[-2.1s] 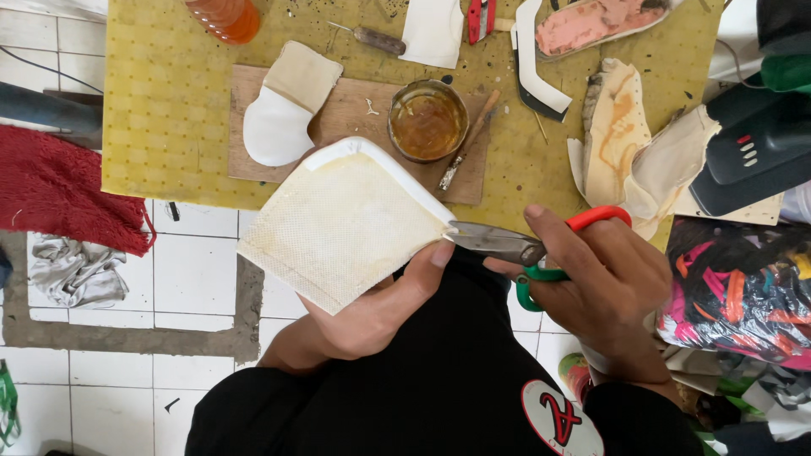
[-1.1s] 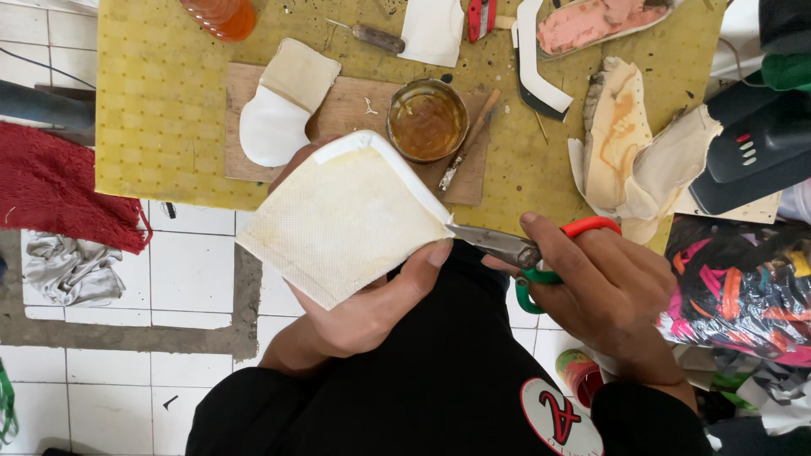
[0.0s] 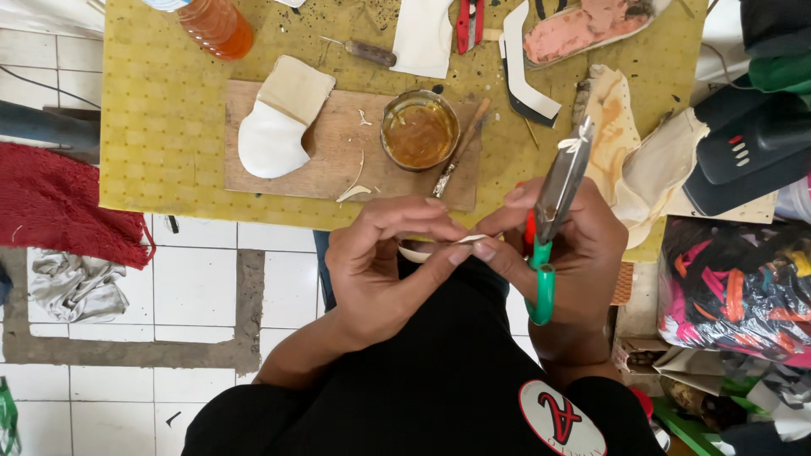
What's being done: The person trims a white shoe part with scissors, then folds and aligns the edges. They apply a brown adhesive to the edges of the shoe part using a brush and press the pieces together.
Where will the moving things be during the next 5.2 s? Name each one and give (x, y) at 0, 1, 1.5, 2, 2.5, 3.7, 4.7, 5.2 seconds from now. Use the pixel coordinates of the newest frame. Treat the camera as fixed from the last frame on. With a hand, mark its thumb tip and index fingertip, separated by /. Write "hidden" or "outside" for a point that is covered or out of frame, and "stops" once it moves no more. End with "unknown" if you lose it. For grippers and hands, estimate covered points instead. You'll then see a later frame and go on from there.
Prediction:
white leather shoe patch: (431, 250) (444, 242) (453, 198) (470, 229) (453, 219) (450, 245) (465, 244) (470, 243)
red and green handled scissors: (547, 218) (508, 211) (544, 204) (550, 215) (483, 227) (488, 248) (493, 249) (503, 247)
left hand: (468, 252)/(438, 209) (416, 213)/(374, 206) (448, 203)/(417, 172) (454, 214)/(442, 187) (420, 199)/(412, 173) (436, 233)/(396, 186) (446, 240)/(410, 202) (439, 242)/(393, 203)
right hand: (473, 238)/(519, 210) (457, 246)/(500, 169) (477, 207)/(541, 148) (500, 247)/(547, 191) (450, 240)/(485, 203) (451, 260)/(488, 220) (451, 274)/(486, 226) (456, 269)/(490, 218)

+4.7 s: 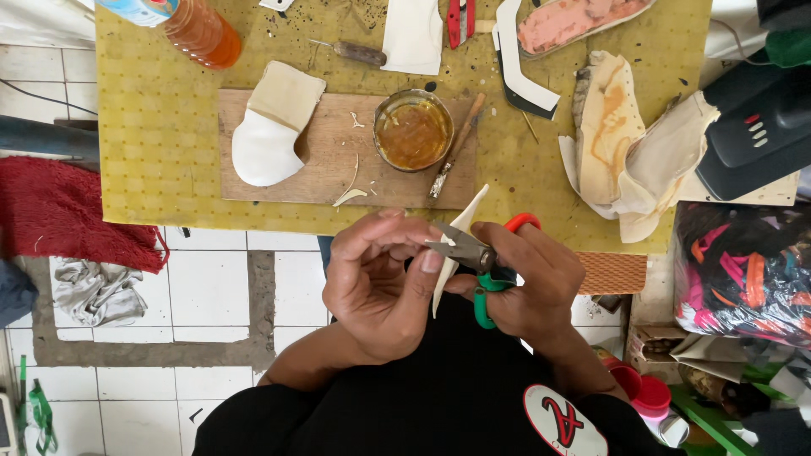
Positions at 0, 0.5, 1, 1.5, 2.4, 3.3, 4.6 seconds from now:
white leather shoe patch: (451, 257) (457, 255) (453, 238) (445, 237) (447, 250) (441, 274) (461, 259)
red and green handled scissors: (484, 257) (495, 255) (487, 262) (478, 264) (483, 268) (505, 260) (579, 211)
left hand: (433, 252)/(393, 216) (426, 255)/(376, 218) (425, 256)/(359, 217) (424, 258)/(344, 223) (417, 269)/(342, 223) (427, 260)/(365, 196) (409, 207)/(399, 163)
right hand: (442, 284)/(478, 233) (447, 278)/(481, 225) (446, 281)/(479, 234) (439, 280)/(472, 236) (445, 283)/(475, 234) (467, 261)/(506, 225) (492, 229)/(536, 209)

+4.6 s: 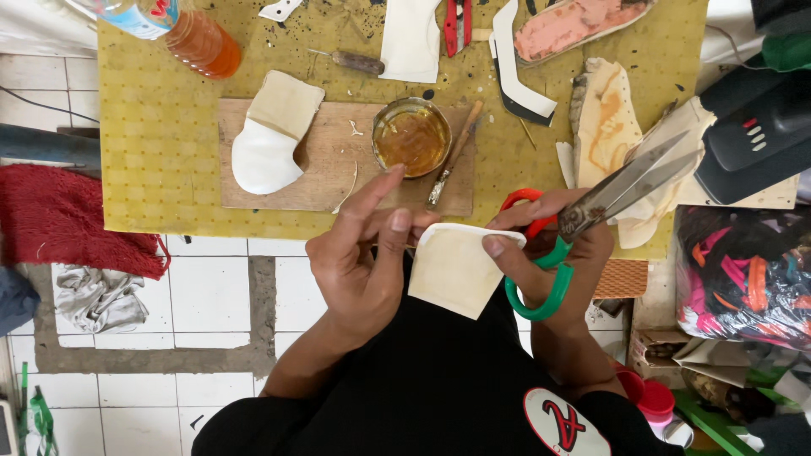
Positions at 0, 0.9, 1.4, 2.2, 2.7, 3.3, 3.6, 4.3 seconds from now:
white leather shoe patch: (456, 267) (454, 253) (457, 261) (472, 248) (460, 222) (451, 221) (442, 222) (401, 214)
red and green handled scissors: (573, 219) (567, 211) (551, 228) (563, 227) (575, 206) (572, 169) (556, 193) (494, 166)
left hand: (403, 216)/(393, 173) (412, 205)/(425, 198) (438, 212)/(444, 215) (499, 326)/(480, 220) (447, 224)/(440, 213) (420, 212)/(413, 193) (416, 214)/(387, 174) (388, 216)/(380, 208)
right hand: (487, 237)/(531, 217) (486, 229)/(528, 207) (485, 247)/(542, 187) (492, 245)/(574, 173) (485, 219)/(548, 174) (486, 205)/(559, 156) (480, 215)/(525, 160) (495, 206)/(506, 167)

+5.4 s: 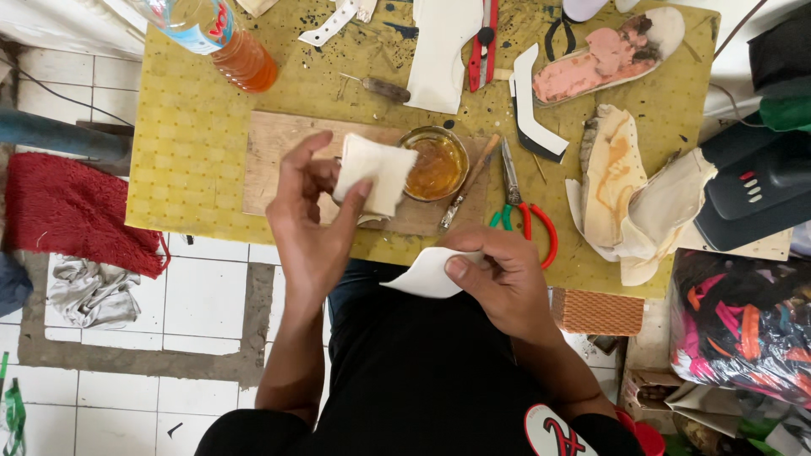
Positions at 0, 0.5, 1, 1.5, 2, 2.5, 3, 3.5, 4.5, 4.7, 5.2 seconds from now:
white leather shoe patch: (428, 274) (439, 299) (460, 295) (470, 319) (475, 328) (477, 318) (475, 320) (465, 321) (447, 359) (451, 360) (454, 356)
white and beige shoe tongue: (374, 175) (420, 257) (442, 247) (454, 253) (458, 258) (449, 252) (442, 255) (446, 255) (440, 277) (445, 278) (450, 280)
left hand: (366, 180)/(327, 138) (409, 279)/(398, 249) (421, 283)/(404, 272) (455, 306)/(436, 299) (468, 321)/(452, 314) (465, 317)/(455, 312) (463, 330)/(434, 308) (458, 325)/(416, 338) (435, 363)/(373, 385) (434, 368)/(367, 392) (436, 366)/(355, 400)
right hand: (449, 261)/(438, 257) (444, 285)/(447, 278) (481, 293)/(475, 281) (485, 309)/(480, 291) (489, 316)/(496, 298) (485, 308)/(498, 292) (487, 316)/(495, 293) (474, 309)/(471, 297) (457, 348)/(451, 318) (460, 347)/(453, 330) (465, 343)/(457, 329)

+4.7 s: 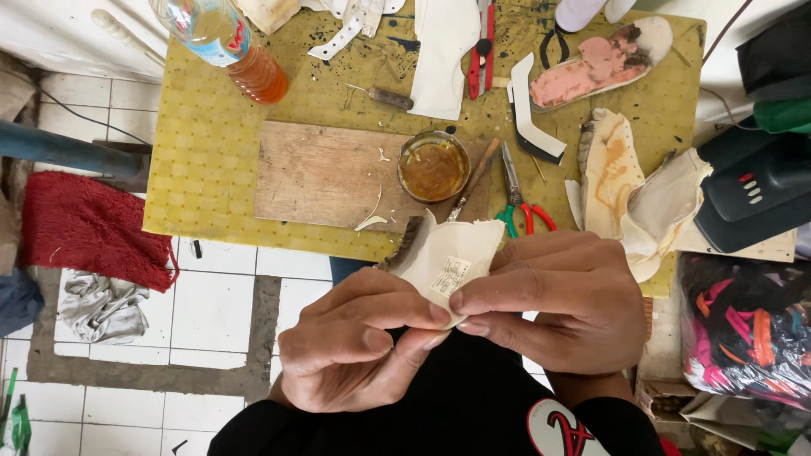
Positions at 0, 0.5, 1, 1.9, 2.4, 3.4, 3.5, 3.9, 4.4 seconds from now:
white leather shoe patch: (454, 326) (457, 323) (465, 319) (477, 328) (474, 318) (493, 329) (491, 333) (482, 321) (479, 322)
white and beige shoe tongue: (447, 260) (453, 263) (456, 267) (465, 270) (448, 274) (451, 329) (442, 329) (459, 280) (459, 267)
left hand: (438, 336)/(377, 345) (441, 336)/(365, 358) (459, 325)/(377, 331) (467, 328)/(419, 296) (468, 331)/(440, 286) (441, 365)/(467, 316) (434, 365)/(459, 315) (444, 346)/(457, 297) (455, 301)/(460, 289)
right hand: (463, 317)/(455, 301) (467, 314)/(460, 301) (473, 315)/(466, 302) (495, 318)/(498, 306) (491, 304)/(485, 293) (508, 287)/(510, 281) (513, 288)/(508, 281) (504, 279)/(501, 278) (500, 290)/(498, 282)

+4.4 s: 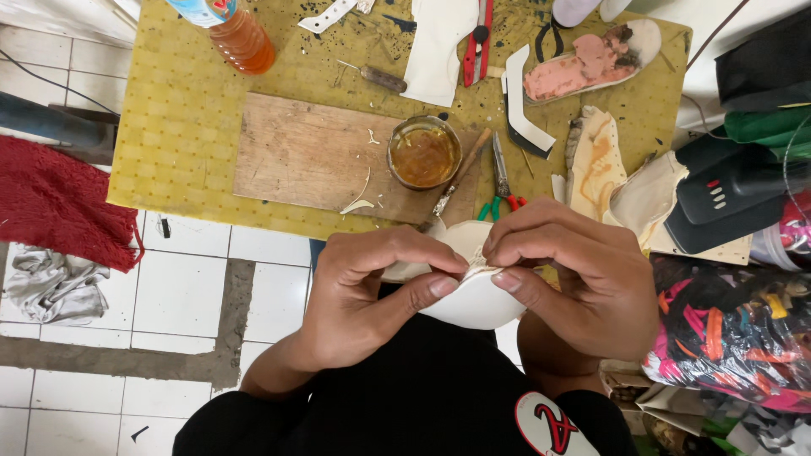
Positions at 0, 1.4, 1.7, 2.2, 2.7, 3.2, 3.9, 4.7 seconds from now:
white leather shoe patch: (476, 304) (480, 316) (483, 318) (482, 317) (455, 296) (431, 277) (445, 282) (485, 274)
white and beige shoe tongue: (459, 247) (454, 252) (455, 248) (459, 249) (436, 269) (431, 251) (437, 255) (474, 254)
left hand: (453, 281)/(459, 269) (474, 301)/(457, 272) (477, 298)/(451, 279) (470, 305)/(453, 258) (408, 324)/(343, 306) (369, 276)/(288, 260) (381, 295)/(296, 279) (426, 283)/(427, 285)
right hand: (499, 272)/(497, 264) (488, 292)/(483, 278) (489, 292)/(482, 274) (484, 292)/(476, 279) (477, 287)/(481, 256) (477, 275)/(489, 235) (502, 281)/(495, 255) (530, 275)/(526, 256)

